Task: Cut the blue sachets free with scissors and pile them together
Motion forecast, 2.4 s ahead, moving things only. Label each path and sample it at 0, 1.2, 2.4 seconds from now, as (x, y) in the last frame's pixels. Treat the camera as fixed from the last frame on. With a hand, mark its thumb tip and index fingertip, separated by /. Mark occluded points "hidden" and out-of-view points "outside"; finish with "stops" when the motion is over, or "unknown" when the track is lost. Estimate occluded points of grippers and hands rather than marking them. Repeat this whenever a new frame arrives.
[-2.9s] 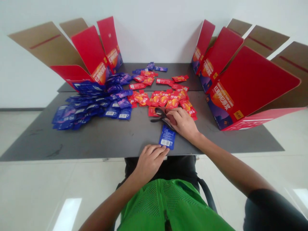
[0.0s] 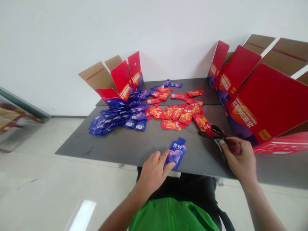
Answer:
black and dark red scissors: (218, 137) (164, 148) (159, 154)
blue sachet: (176, 153) (172, 160) (178, 145)
left hand: (171, 163)/(169, 151) (169, 176)/(175, 170) (169, 175)/(175, 171)
right hand: (222, 142)/(226, 140) (168, 150)/(167, 146) (164, 156)/(162, 152)

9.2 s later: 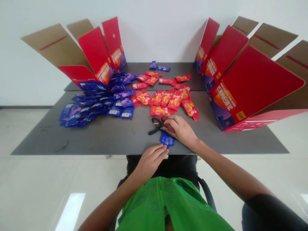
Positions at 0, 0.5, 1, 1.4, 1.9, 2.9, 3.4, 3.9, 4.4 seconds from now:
black and dark red scissors: (161, 126) (161, 124) (161, 122) (155, 139) (152, 140) (171, 111) (198, 124) (194, 124) (191, 123)
blue sachet: (167, 137) (167, 137) (167, 137) (170, 128) (170, 128) (168, 136) (169, 139) (164, 134) (165, 140)
left hand: (164, 158)/(170, 150) (164, 158)/(169, 151) (164, 158)/(169, 152) (164, 158)/(169, 153) (165, 157)/(169, 153) (165, 156)/(170, 151) (166, 154)/(169, 150) (154, 134)/(149, 132) (160, 163)/(161, 152)
right hand: (166, 126)/(164, 123) (165, 127)/(164, 123) (164, 128)/(164, 124) (162, 137)/(159, 134) (161, 138)/(158, 134) (176, 115)/(175, 111) (202, 127)/(206, 124) unknown

